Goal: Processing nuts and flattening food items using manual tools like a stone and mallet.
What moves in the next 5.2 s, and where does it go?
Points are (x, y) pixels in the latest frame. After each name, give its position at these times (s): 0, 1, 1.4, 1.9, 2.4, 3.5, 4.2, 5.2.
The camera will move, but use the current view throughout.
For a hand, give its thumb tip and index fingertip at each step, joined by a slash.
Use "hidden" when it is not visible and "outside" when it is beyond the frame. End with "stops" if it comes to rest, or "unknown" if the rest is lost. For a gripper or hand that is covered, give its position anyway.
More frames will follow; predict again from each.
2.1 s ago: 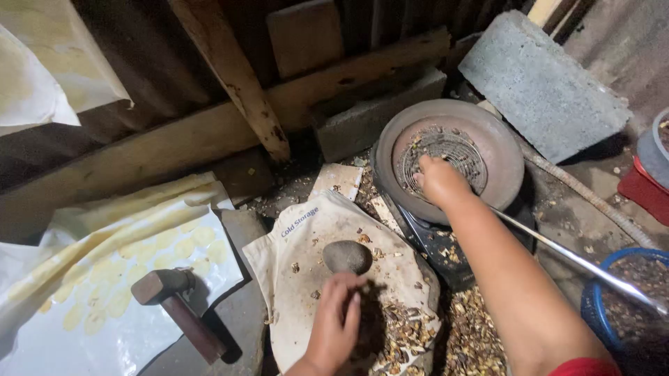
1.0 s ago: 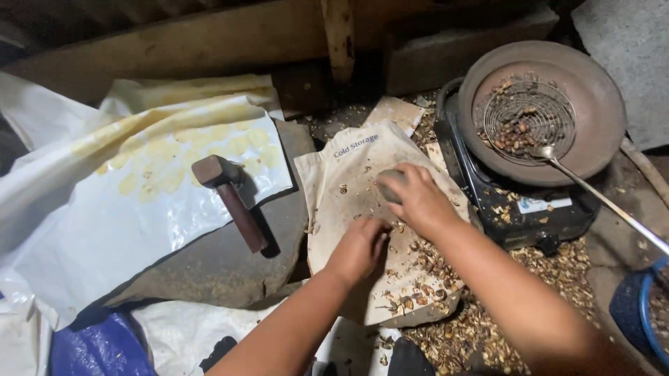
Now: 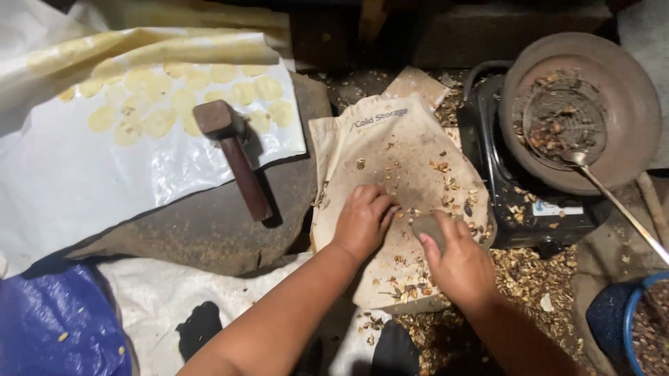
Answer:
round grey pounding stone: (429, 230) (413, 203) (393, 203) (404, 204) (404, 200) (385, 191) (430, 191) (439, 193)
left hand: (395, 210)/(390, 205) (387, 209)/(383, 206) (371, 212)/(376, 196) (381, 204)/(375, 200) (366, 207)/(363, 200) (365, 205)/(363, 189) (378, 212)/(372, 204) (396, 224)/(385, 240)
right hand: (424, 240)/(435, 216) (411, 218)/(413, 192) (391, 221)/(395, 192) (399, 220)/(405, 193) (400, 211)/(408, 183) (384, 208)/(392, 182) (424, 215)/(417, 187) (409, 229)/(407, 246)

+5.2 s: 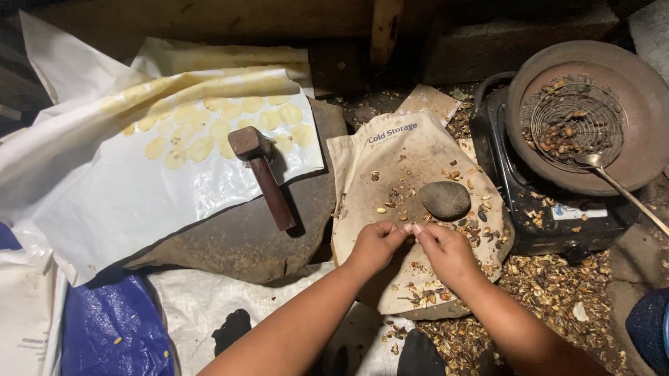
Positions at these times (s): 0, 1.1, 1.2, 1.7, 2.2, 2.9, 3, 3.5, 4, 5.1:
round grey pounding stone: (445, 200) (445, 200) (445, 200) (445, 200) (442, 197) (452, 234) (460, 224) (463, 208) stops
handful of pale nut kernels: (389, 225) (389, 225) (389, 225) (389, 225) (389, 225) (389, 225) (389, 225) (389, 225) (380, 209) (369, 224)
left hand: (407, 231)/(398, 246) (424, 254)/(422, 249) (423, 257)/(422, 253) (415, 251)/(415, 245) (405, 239)/(414, 225) (415, 220)/(415, 195) (395, 201)/(401, 179) (377, 226)/(383, 218) (373, 215)/(372, 213) (360, 216)/(372, 211)
right hand: (417, 234)/(417, 250) (428, 241)/(428, 264) (427, 242)/(426, 264) (430, 241)/(431, 261) (433, 213)/(433, 182) (438, 236)/(452, 224) (448, 230)/(461, 212) (409, 244)/(413, 241) (409, 225)/(409, 220) (407, 246)/(408, 237)

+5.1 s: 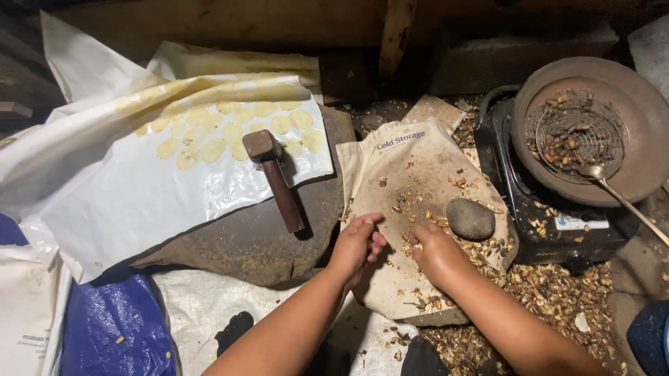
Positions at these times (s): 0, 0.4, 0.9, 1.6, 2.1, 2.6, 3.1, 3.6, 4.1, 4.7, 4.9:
square-headed mallet with brown handle: (275, 176) (275, 176) (273, 175) (207, 128) (242, 176) (268, 195) (269, 195) (218, 153) (225, 175) (229, 180) (217, 161)
left hand: (367, 221)/(379, 216) (397, 209)/(402, 216) (197, 144)/(208, 139) (216, 175)/(212, 172) (192, 188)/(183, 174) (187, 183)/(185, 178) (186, 183)/(183, 179) (201, 177)/(200, 178) (181, 191)/(183, 180) (171, 198)/(169, 192) (166, 203)/(165, 194)
right hand: (413, 251)/(414, 243) (412, 214)/(416, 202) (259, 170)/(286, 164) (202, 120)/(223, 129) (234, 181)/(257, 176) (264, 207)/(284, 186) (264, 208)/(284, 186) (208, 156)/(230, 157) (213, 175)/(237, 171) (219, 187)/(243, 179) (204, 168)/(231, 163)

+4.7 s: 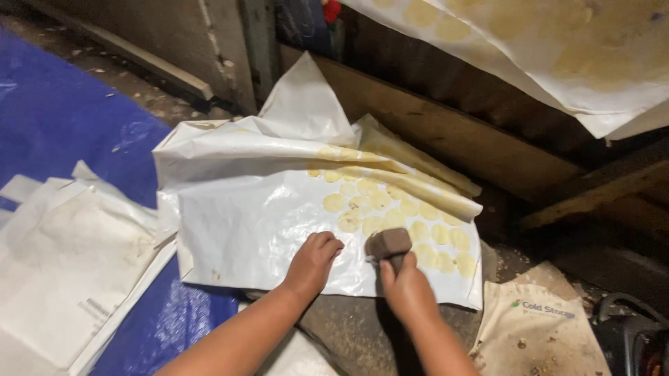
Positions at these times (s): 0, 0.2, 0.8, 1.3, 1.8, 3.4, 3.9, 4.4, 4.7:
square-headed mallet with brown handle: (394, 263) (403, 246) (399, 242) (418, 223) (368, 239) (435, 286) stops
left hand: (338, 253)/(340, 247) (332, 256)/(339, 249) (333, 253)/(344, 232) (341, 246)/(350, 227) (320, 243)/(318, 223) unknown
right hand: (385, 266)/(404, 268) (395, 249)/(409, 252) (386, 253)/(391, 250) (399, 224)/(418, 241) (359, 246)/(379, 244) outside outside outside outside

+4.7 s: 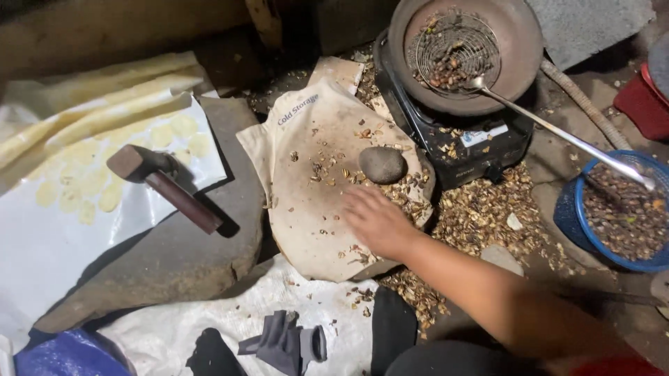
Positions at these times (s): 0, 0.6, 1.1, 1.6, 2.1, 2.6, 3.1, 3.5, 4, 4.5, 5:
long-handled wire strainer: (490, 93) (490, 93) (497, 94) (510, 85) (416, 158) (503, 195) (491, 227) stops
perforated skimmer with wooden handle: (632, 297) (632, 297) (632, 297) (632, 297) (632, 297) (632, 297) (632, 297) outside (578, 53) (557, 55) (492, 108)
scoop of roasted brown nuts: hidden hidden (473, 56) (478, 51) (347, 150) (350, 180) stops
left hand: (301, 327)/(298, 316) (330, 152)/(298, 112) (376, 228)/(377, 197) (355, 204)/(329, 167) (364, 195)/(305, 150) (357, 189)/(353, 170) (358, 191)/(333, 154) (356, 190)/(330, 158) stops
right hand: (350, 223)/(341, 207) (582, 129)/(601, 113) (581, 158)/(567, 145) (582, 159)/(578, 142) (529, 245)/(505, 214) (506, 305)/(515, 289) (551, 280)/(530, 298) (609, 301)/(597, 305) (590, 153)/(599, 105) (605, 147)/(602, 107) (542, 136)/(522, 124)

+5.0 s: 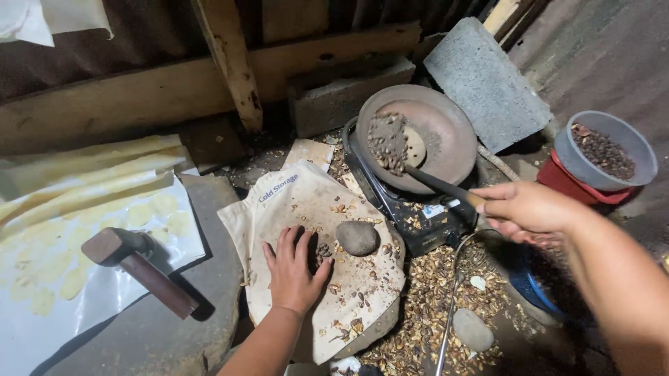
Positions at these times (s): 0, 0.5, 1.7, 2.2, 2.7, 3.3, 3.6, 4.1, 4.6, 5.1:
round grey pounding stone: (358, 238) (358, 238) (367, 237) (348, 262) (357, 256) (347, 242) (323, 246) (335, 248) (331, 234) (308, 241)
perforated skimmer with wooden handle: (439, 186) (472, 156) (435, 167) stops
left hand: (328, 261)/(309, 233) (329, 259)/(311, 234) (338, 257)/(334, 255) (325, 253)/(324, 242) (317, 250)/(316, 243) (324, 254)/(319, 245) (308, 251)/(306, 240) (318, 250)/(314, 243) (305, 249)/(300, 241) (303, 253)/(297, 235)
right hand: (480, 210)/(464, 200) (499, 226)/(496, 197) (357, 241)/(357, 225) (343, 274)/(337, 254) (343, 260)/(350, 244) (345, 249)/(344, 228) (321, 255)/(322, 229) (330, 258)/(332, 234) (324, 242)/(331, 220) (310, 254)/(306, 235)

